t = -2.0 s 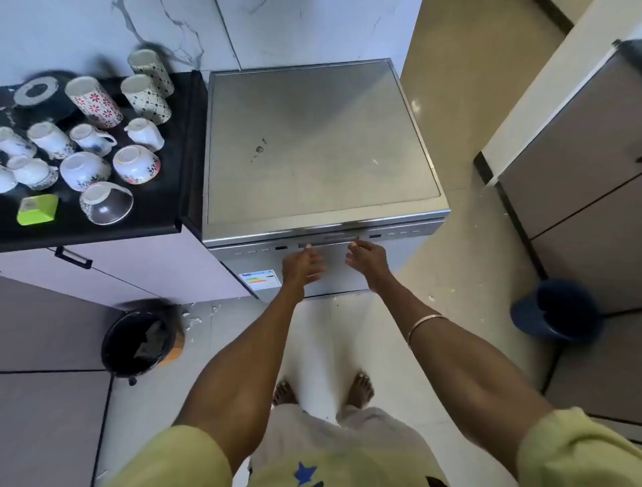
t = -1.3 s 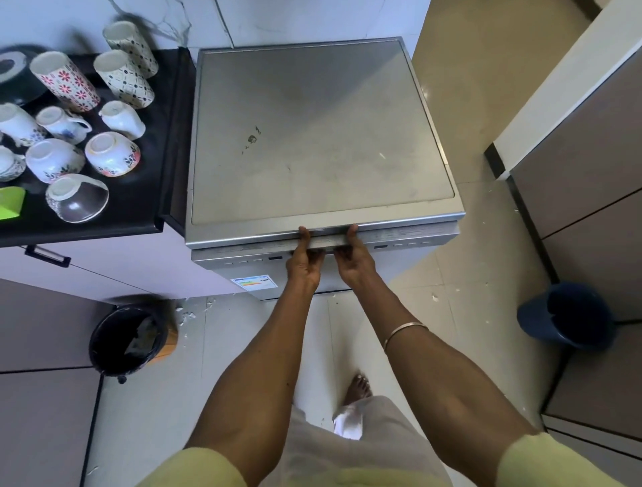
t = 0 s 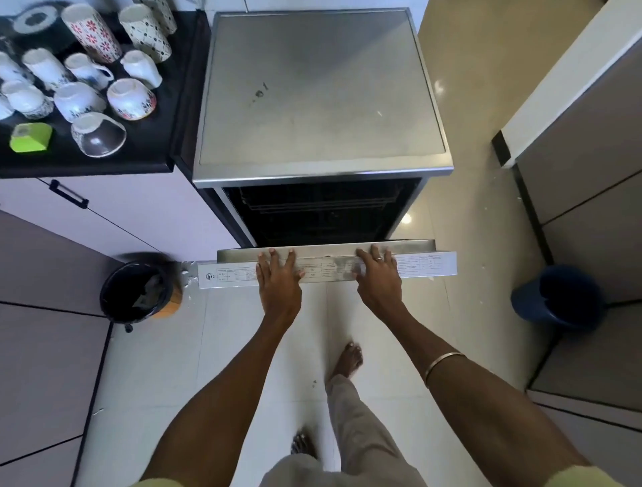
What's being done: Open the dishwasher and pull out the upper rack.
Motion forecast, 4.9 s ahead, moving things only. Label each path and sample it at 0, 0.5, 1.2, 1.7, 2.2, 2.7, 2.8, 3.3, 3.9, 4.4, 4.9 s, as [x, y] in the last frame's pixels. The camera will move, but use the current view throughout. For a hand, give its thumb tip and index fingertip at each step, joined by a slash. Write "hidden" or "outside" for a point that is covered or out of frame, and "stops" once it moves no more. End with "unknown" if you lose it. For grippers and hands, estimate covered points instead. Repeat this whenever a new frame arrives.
steel dishwasher door: [328, 261] [328, 306] [331, 327] [328, 330] [327, 320] [326, 320] [326, 322] [328, 328] stops
left hand: [297, 272]/[289, 251] [297, 347]/[294, 321] [302, 418]/[301, 389] [305, 435]/[304, 406] [307, 426]/[306, 402] [303, 424]/[307, 403] [300, 416]/[304, 401] [300, 375]/[296, 357] [274, 279]/[270, 260] [282, 219]/[289, 198] [278, 236]/[289, 226]
right hand: [360, 275]/[361, 251] [368, 355]/[366, 315] [373, 424]/[364, 384] [365, 437]/[359, 402] [358, 425]/[352, 401] [358, 422]/[353, 397] [358, 418]/[353, 393] [343, 377]/[351, 357] [340, 286]/[348, 263] [361, 212]/[353, 191] [360, 226]/[354, 223]

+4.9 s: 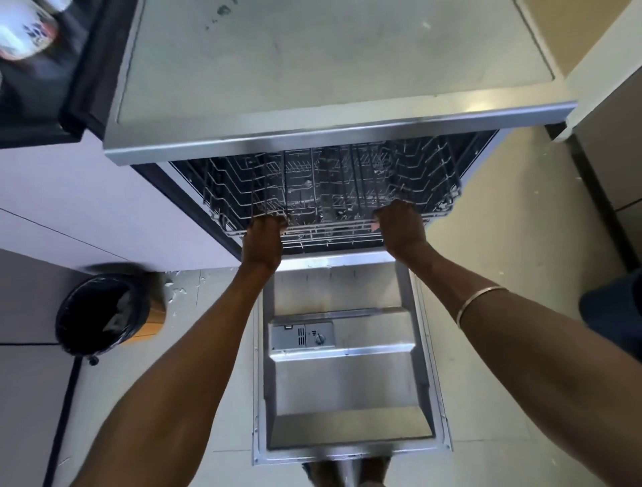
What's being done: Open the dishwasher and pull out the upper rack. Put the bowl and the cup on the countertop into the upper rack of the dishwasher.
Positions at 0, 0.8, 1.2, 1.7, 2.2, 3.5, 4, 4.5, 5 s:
wire upper dishwasher rack: [329, 186] [333, 213] [338, 238] [344, 293] [343, 297] [343, 305] stops
left hand: [267, 239]/[284, 223] [271, 329]/[283, 319] [285, 374]/[290, 357] [267, 467]/[289, 439] [272, 480]/[291, 471] outside outside outside outside
right hand: [391, 218]/[380, 215] [404, 319]/[389, 309] [414, 366]/[402, 356] [422, 449]/[409, 437] [429, 459]/[420, 447] [149, 368]/[234, 251] outside outside outside

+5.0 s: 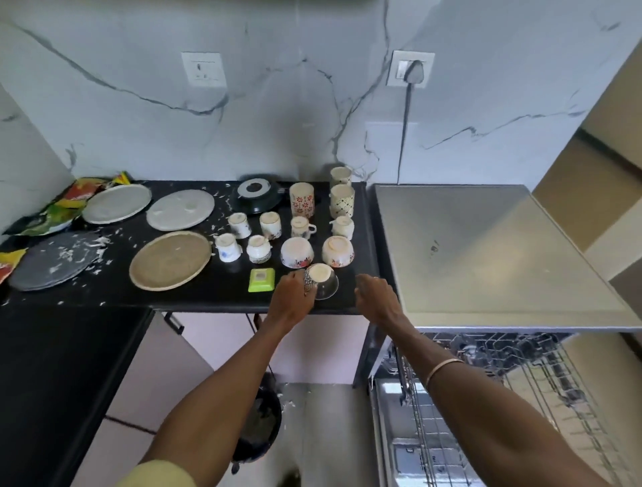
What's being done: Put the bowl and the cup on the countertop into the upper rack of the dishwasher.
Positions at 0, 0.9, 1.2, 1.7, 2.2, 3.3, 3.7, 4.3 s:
dark bowl with white base: [322, 280] [338, 285] [369, 303] [424, 367] [446, 365] [428, 369] [421, 368] [421, 368]
left hand: [315, 287]/[305, 274] [343, 302]/[330, 273] [375, 322]/[361, 287] [445, 389]/[417, 349] [462, 376]/[441, 350] [437, 382]/[420, 347] [451, 371]/[448, 359] [360, 279]/[356, 269]
right hand: [357, 289]/[358, 283] [420, 318]/[434, 300] [455, 325]/[466, 303] [507, 326]/[510, 302] [515, 328]/[514, 304] [513, 326]/[514, 304] [515, 331]/[512, 304] [508, 325]/[509, 305]

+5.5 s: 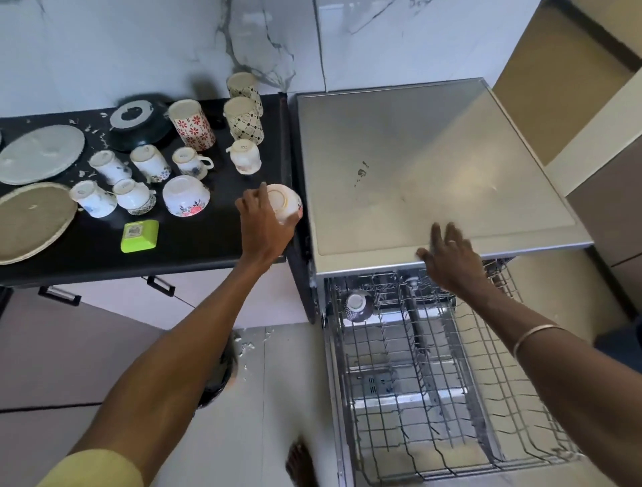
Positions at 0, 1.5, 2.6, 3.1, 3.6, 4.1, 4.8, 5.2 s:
white bowl with orange and dark flowers: [283, 203] [369, 338] [364, 343] stops
small white cup: [245, 157] [245, 157] [245, 157] [248, 151] [269, 171] [360, 256] [394, 292] [391, 295]
left hand: [300, 212]/[263, 187] [384, 354]/[359, 330] [250, 189]/[247, 175] [259, 159]/[238, 139] [281, 179]/[261, 158] [379, 272]/[360, 236] [403, 307]/[400, 282] [392, 308]/[399, 281]
right hand: [422, 251]/[439, 224] [428, 252]/[425, 228] [350, 244]/[359, 207] [358, 234]/[359, 222] [354, 241]/[357, 201] [408, 256]/[387, 220] [435, 248]/[425, 229] [436, 248]/[425, 229]

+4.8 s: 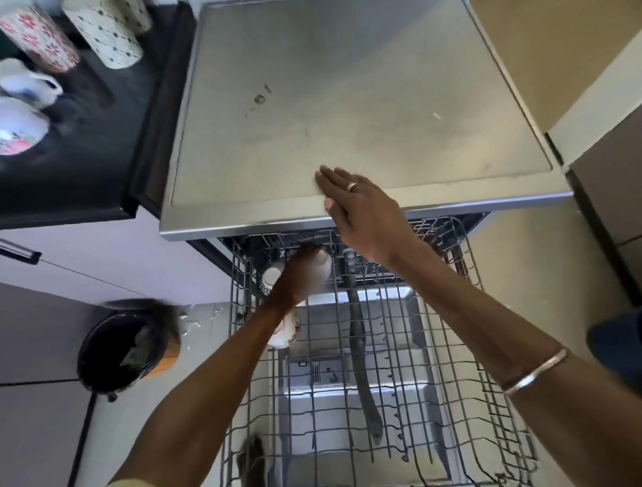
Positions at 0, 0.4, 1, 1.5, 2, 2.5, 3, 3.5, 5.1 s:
white bowl with pink flowers: [18, 125] [18, 125] [18, 125] [18, 125] [15, 118] [44, 146] [162, 282] [288, 374] [278, 375]
left hand: [323, 284]/[323, 252] [318, 285]/[328, 251] [282, 277]/[292, 266] outside [21, 126]/outside [43, 145]/outside [175, 319]/[134, 268] [313, 394]/[274, 364] outside
right hand: [329, 198]/[321, 171] [331, 197]/[321, 170] [334, 202]/[321, 168] [244, 198]/[258, 155] [247, 207]/[258, 159] [242, 207]/[259, 159] [232, 203]/[253, 162] [239, 206]/[255, 167] unknown

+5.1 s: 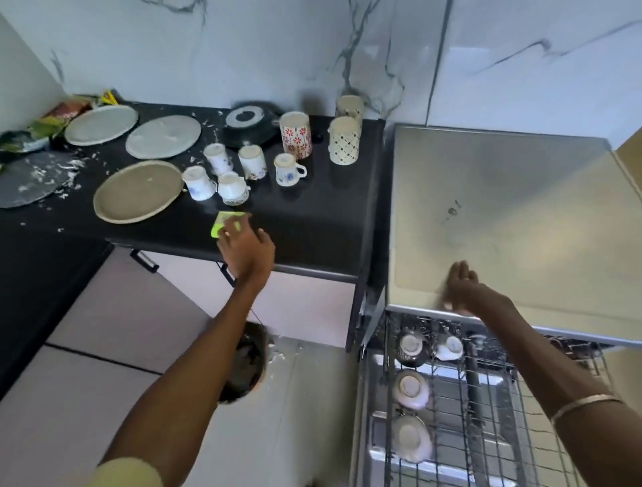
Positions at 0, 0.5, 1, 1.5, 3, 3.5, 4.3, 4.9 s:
lime green square bowl: [227, 223] [242, 222] [348, 299] outside [407, 480] stops
white cup with blue flowers: [288, 170] [288, 170] [288, 170] [288, 170] [288, 170] [287, 167] [342, 203] [449, 374]
left hand: [257, 233]/[245, 220] [253, 225]/[226, 213] [359, 313]/[335, 281] outside/[448, 483] [287, 226]/[286, 219] [298, 174]/[285, 154] [359, 212]/[341, 190] [473, 400]/[461, 363]

